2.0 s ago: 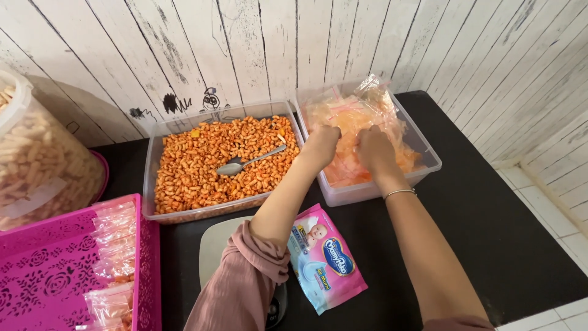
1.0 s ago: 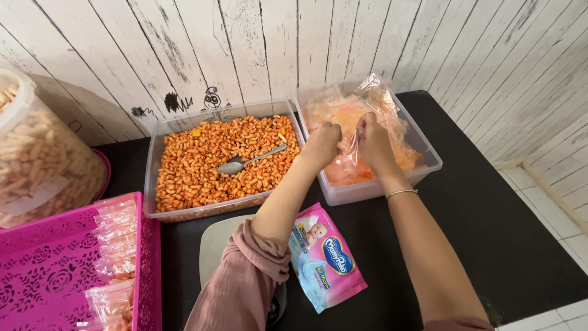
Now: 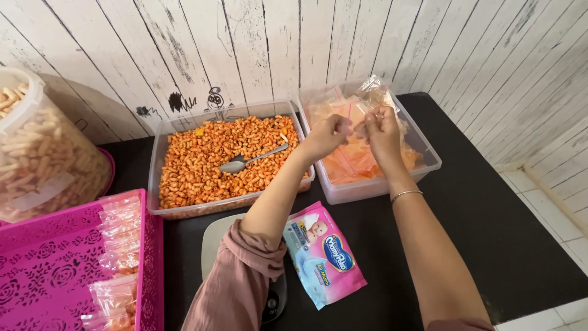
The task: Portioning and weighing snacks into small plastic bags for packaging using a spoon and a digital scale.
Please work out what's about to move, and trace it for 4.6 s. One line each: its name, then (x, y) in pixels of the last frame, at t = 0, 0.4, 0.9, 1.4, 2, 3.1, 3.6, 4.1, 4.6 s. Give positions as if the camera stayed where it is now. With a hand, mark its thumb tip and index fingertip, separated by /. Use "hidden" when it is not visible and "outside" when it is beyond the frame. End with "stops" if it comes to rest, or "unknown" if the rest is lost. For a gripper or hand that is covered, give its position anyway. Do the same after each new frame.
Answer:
small clear zip bag: (355, 124) (335, 118) (263, 122) (211, 130) (219, 129) (221, 136) (236, 146) (240, 149) (240, 142)
left hand: (347, 135)/(349, 126) (326, 114)/(330, 121) (250, 123)/(249, 120) (232, 134)/(227, 138) (229, 136)/(221, 140) (226, 144)/(231, 132) (251, 160)/(236, 126) (253, 162)/(240, 132) (245, 153)/(237, 141)
right hand: (368, 115)/(371, 112) (343, 119)/(352, 110) (265, 121)/(286, 105) (221, 132)/(224, 127) (238, 132)/(241, 130) (238, 135)/(233, 137) (237, 140)/(242, 138) (239, 144)/(245, 143) (250, 130)/(249, 138)

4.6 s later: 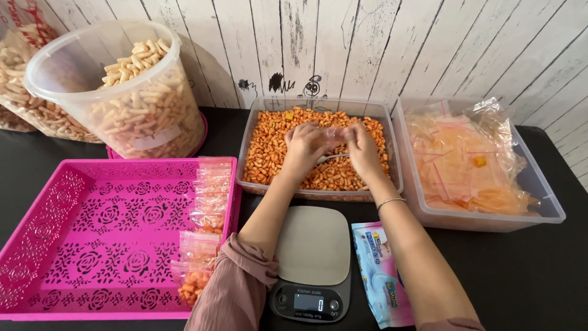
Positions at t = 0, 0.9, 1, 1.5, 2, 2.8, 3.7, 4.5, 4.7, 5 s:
small clear zip bag: (332, 137) (311, 122) (310, 123) (310, 122) (297, 117) (320, 127) (306, 121) stops
metal spoon: (334, 156) (344, 130) (351, 120) (338, 141) (346, 140) (350, 116) (362, 107) (344, 151) (348, 146) (365, 122)
left hand: (333, 149)/(327, 135) (311, 128)/(303, 110) (312, 129)/(303, 110) (315, 129)/(299, 106) (304, 124)/(288, 105) (329, 139)/(313, 116) (310, 128)/(296, 113) (317, 129)/(299, 113) stops
right hand: (348, 128)/(343, 135) (361, 130)/(365, 127) (370, 125)/(374, 120) (355, 132)/(347, 133) (376, 129)/(366, 131) (378, 97)/(367, 104) (399, 103)/(386, 102) (364, 134)/(359, 135) (381, 131)/(374, 132) (407, 111)/(400, 112)

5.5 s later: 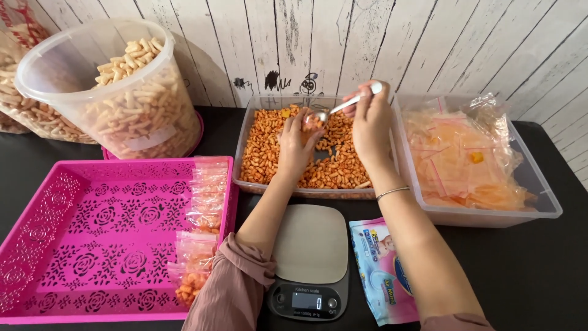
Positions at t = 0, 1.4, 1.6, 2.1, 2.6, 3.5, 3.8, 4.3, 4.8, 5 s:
small clear zip bag: (311, 124) (307, 132) (315, 127) (324, 127) (322, 130) (323, 134) (324, 135) (320, 151) (307, 183) (308, 196)
metal spoon: (340, 107) (339, 155) stops
left hand: (323, 131)/(305, 110) (327, 131)/(299, 127) (321, 129)/(301, 121) (327, 138)/(313, 130) (318, 132)/(313, 133) (317, 130)/(313, 135) (319, 130)/(312, 131) (304, 135)/(308, 142) (293, 157)/(289, 160) (298, 172)/(289, 174)
right hand: (366, 89)/(360, 88) (307, 159)/(315, 139) (321, 151)/(321, 140) (321, 147)/(327, 134) (322, 145)/(327, 132) (330, 134)/(328, 133) (336, 127)/(332, 132) (339, 133)/(338, 139) (321, 165)/(320, 167) (318, 183)/(318, 180)

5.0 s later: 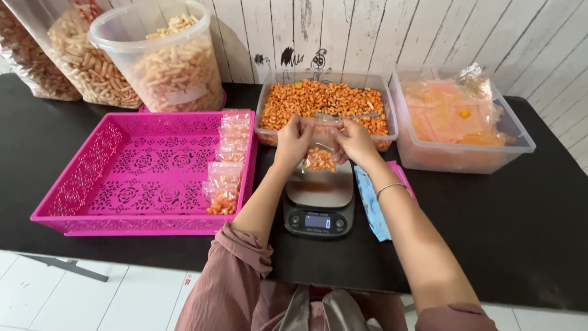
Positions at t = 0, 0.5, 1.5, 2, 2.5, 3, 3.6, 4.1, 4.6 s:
small clear zip bag: (320, 147) (318, 169) (316, 170) (324, 148) (335, 128) (323, 123) (207, 168) (207, 191) (214, 191)
left hand: (311, 125)/(304, 129) (314, 138)/(308, 139) (305, 129)/(300, 139) (322, 129)/(316, 120) (335, 112)/(335, 110) (313, 105)/(316, 104) (187, 139)/(191, 144) (188, 173)/(195, 178) (189, 171)/(194, 177)
right hand: (330, 129)/(329, 130) (331, 149)/(334, 146) (339, 150)/(340, 151) (339, 131)/(340, 129) (340, 113)/(341, 106) (343, 108)/(340, 101) (222, 147)/(218, 141) (219, 190)/(215, 185) (236, 190)/(235, 185)

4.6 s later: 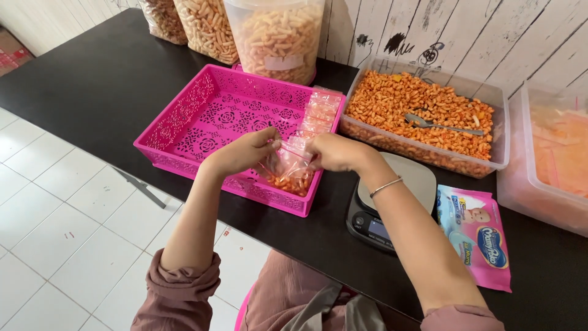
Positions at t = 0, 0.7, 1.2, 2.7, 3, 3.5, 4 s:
left hand: (276, 140)/(278, 147) (288, 157)/(287, 158) (291, 153)/(288, 146) (541, 159)/(542, 155) (534, 156)/(536, 155) (531, 174)/(537, 161) (552, 173)/(540, 154)
right hand: (310, 171)/(309, 165) (298, 173)/(308, 175) (298, 160)/(301, 151) (577, 174)/(573, 160) (566, 175)/(562, 163) (556, 180)/(557, 167) outside/(587, 161)

